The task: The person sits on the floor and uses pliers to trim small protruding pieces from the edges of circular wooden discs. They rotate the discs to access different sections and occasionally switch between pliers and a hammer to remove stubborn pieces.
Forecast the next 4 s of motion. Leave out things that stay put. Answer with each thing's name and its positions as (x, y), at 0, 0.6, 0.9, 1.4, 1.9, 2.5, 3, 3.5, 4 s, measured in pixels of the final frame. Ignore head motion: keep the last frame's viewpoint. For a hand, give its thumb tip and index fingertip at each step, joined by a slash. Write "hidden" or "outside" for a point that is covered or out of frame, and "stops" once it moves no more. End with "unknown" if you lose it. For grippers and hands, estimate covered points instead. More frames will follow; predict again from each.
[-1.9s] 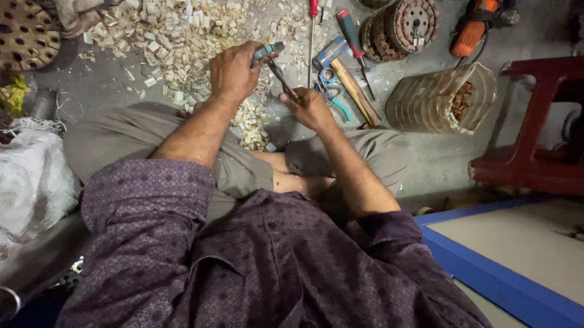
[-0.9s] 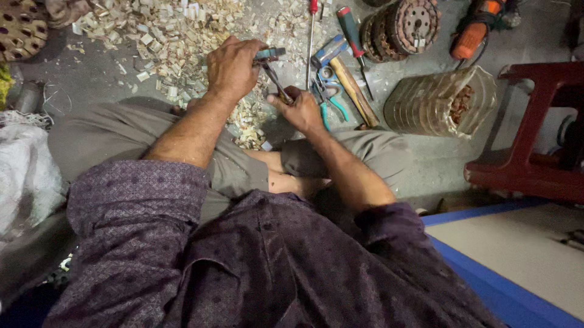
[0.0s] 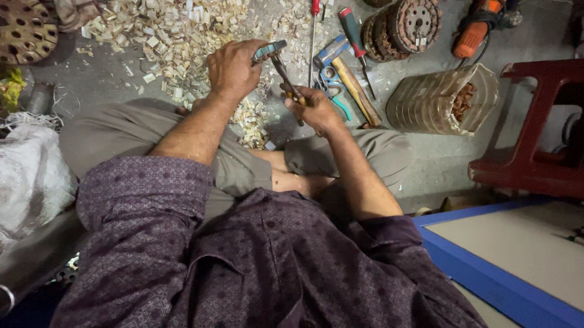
round slotted stator disc with copper coils: (268, 50) (270, 52) (270, 53) (268, 51) (270, 52) (272, 54) (269, 51) (272, 54) (259, 40)
yellow-handled pliers: (287, 82) (284, 84) (283, 85) (287, 84) (284, 93) (287, 86) (283, 85) (284, 87) (277, 124)
left hand: (260, 66)/(261, 43) (261, 70)/(263, 44) (257, 70)/(264, 42) (260, 65)/(261, 45) (261, 65)/(266, 41) (261, 67)/(266, 43) (259, 64)/(263, 43) (262, 65)/(263, 45) (260, 46)/(246, 25)
right hand: (285, 104)/(283, 94) (281, 101)/(284, 91) (277, 97)/(289, 99) (281, 91)/(296, 102) (283, 112)/(278, 100) (282, 97)/(288, 90) (270, 95)/(287, 99) (279, 105)/(289, 109) (289, 121)/(295, 118)

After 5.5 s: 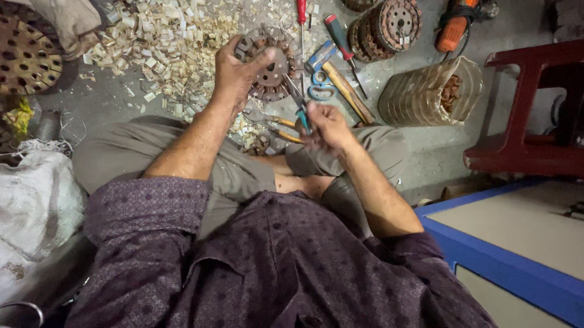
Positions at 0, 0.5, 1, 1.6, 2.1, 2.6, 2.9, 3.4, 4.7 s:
round slotted stator disc with copper coils: (266, 64) (281, 55) (263, 56) (280, 64) (290, 88) (263, 65) (258, 64) (254, 59) (290, 76)
teal-handled needle-nose pliers: (300, 108) (309, 101) (306, 109) (310, 107) (304, 143) (311, 149) (425, 106) (337, 120) (298, 128)
left hand: (272, 55)/(253, 35) (273, 46)/(253, 34) (271, 57)/(257, 43) (285, 67)/(274, 48) (291, 96)/(293, 71) (271, 60)/(241, 32) (262, 68)/(252, 48) (263, 62)/(250, 46) (292, 81)/(288, 61)
right hand: (307, 106)/(301, 127) (303, 109)/(308, 125) (299, 119)/(310, 114) (304, 116)/(315, 124) (316, 134)/(310, 167) (302, 152)/(308, 149) (433, 102)/(419, 103) (330, 128)/(322, 133) (306, 128)/(295, 156)

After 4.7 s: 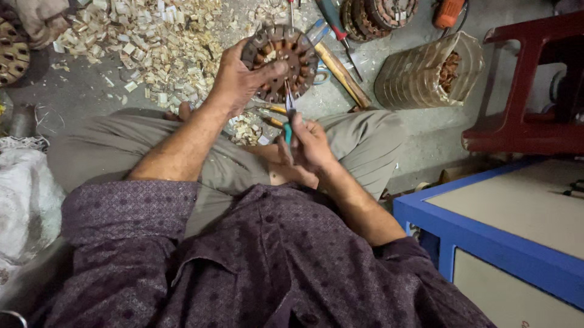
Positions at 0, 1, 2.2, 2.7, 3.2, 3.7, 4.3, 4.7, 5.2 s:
round slotted stator disc with copper coils: (279, 64) (248, 45) (275, 69) (256, 57) (251, 50) (251, 54) (265, 59) (276, 65) (277, 72)
teal-handled needle-nose pliers: (289, 118) (417, 92) (286, 122) (272, 169) (405, 97) (292, 114) (288, 106) (285, 120) (290, 128)
left hand: (282, 70)/(277, 48) (248, 44)/(246, 38) (276, 67)/(272, 48) (263, 57)/(242, 35) (251, 53)/(242, 41) (257, 55)/(246, 40) (270, 59)/(260, 44) (278, 69)/(274, 51) (277, 71)/(276, 57)
right hand: (298, 119)/(288, 147) (441, 85)/(420, 84) (304, 115)/(299, 144) (284, 170)/(281, 179) (426, 89)/(405, 85) (290, 126)/(287, 132) (280, 114)/(286, 127) (296, 115)/(289, 145) (287, 134)/(289, 149)

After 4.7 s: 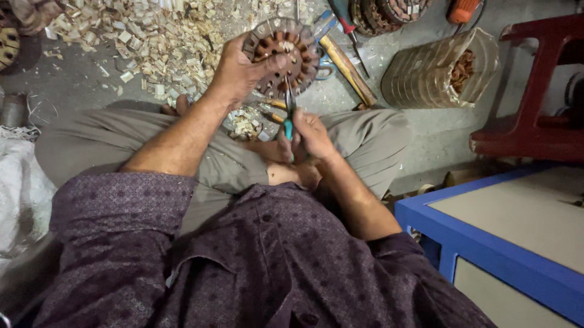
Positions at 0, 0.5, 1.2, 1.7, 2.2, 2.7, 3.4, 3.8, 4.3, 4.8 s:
round slotted stator disc with copper coils: (281, 58) (282, 65) (284, 64) (266, 52) (259, 48) (260, 51) (284, 66) (305, 68) (325, 59) (323, 67)
teal-handled needle-nose pliers: (289, 116) (294, 124) (293, 116) (325, 109) (397, 100) (298, 106) (294, 117) (309, 126) (322, 126) (326, 124)
left hand: (283, 63)/(280, 44) (282, 65)/(281, 50) (286, 63)/(279, 49) (272, 53)/(251, 33) (261, 49)/(251, 35) (265, 53)/(253, 44) (282, 64)/(284, 46) (302, 65)/(294, 41) (335, 55)/(316, 32) (335, 55)/(318, 42)
right hand: (301, 111)/(293, 141) (291, 130)/(292, 145) (301, 118)/(292, 130) (315, 118)/(322, 125) (409, 96)/(390, 93) (296, 114)/(294, 123) (310, 114)/(305, 141) (320, 117)/(308, 140) (331, 117)/(319, 150) (322, 129)/(322, 132)

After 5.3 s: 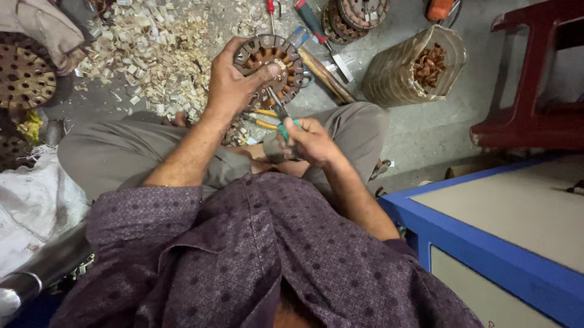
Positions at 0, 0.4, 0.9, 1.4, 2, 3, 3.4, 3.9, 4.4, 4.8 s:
round slotted stator disc with copper coils: (268, 71) (247, 69) (251, 62) (257, 61) (266, 71) (247, 70) (247, 66) (265, 71) (244, 61) (241, 64)
teal-handled needle-nose pliers: (283, 118) (339, 101) (376, 103) (297, 117) (283, 127) (388, 99) (295, 120) (289, 114) (287, 159) (408, 85)
left hand: (277, 67)/(261, 43) (252, 59)/(224, 40) (257, 71)/(231, 47) (261, 60)/(241, 35) (265, 73)/(259, 47) (248, 73)/(237, 55) (251, 65)/(237, 51) (272, 74)/(259, 59) (250, 63)/(232, 44) (239, 67)/(233, 52)
right hand: (284, 120)/(281, 138) (329, 108)/(331, 116) (373, 98)/(362, 100) (294, 129)/(289, 131) (295, 124)/(295, 154) (400, 88)/(380, 88) (293, 133)/(287, 134) (285, 122)/(285, 136) (293, 166)/(293, 172) (425, 78)/(408, 77)

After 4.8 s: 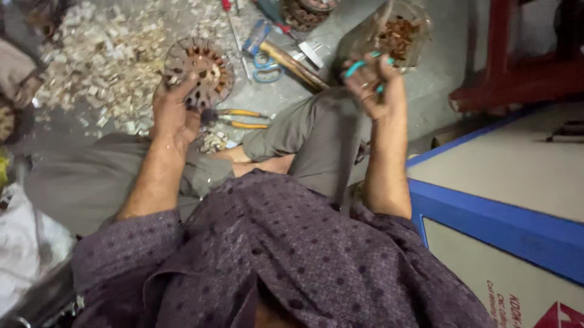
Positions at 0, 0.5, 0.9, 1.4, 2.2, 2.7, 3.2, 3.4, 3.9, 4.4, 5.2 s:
round slotted stator disc with copper coils: (198, 73) (205, 74) (216, 76) (222, 79) (195, 83) (175, 93) (177, 97) (178, 93) (179, 93) (169, 79) (161, 79)
teal-handled needle-nose pliers: (369, 67) (260, 122) (258, 118) (253, 131) (359, 68) (298, 98) (280, 96) (280, 96) (280, 96) (280, 96) (266, 93)
left hand: (196, 77)/(187, 62) (206, 69)/(190, 56) (218, 75)/(206, 60) (225, 81)/(210, 63) (195, 88)/(186, 74) (174, 91)/(172, 81) (171, 88)/(174, 83) (171, 89)/(173, 83) (179, 84)/(176, 74) (174, 82)/(159, 73) (163, 78)/(150, 79)
right hand: (387, 57)/(370, 58) (263, 136)/(263, 138) (255, 126)/(267, 133) (257, 123)/(260, 147) (376, 64)/(355, 60) (293, 102)/(307, 96) (374, 41)/(377, 35) (371, 44)/(370, 33) (379, 57)/(383, 50) (389, 23)/(394, 22) (271, 94)/(281, 86)

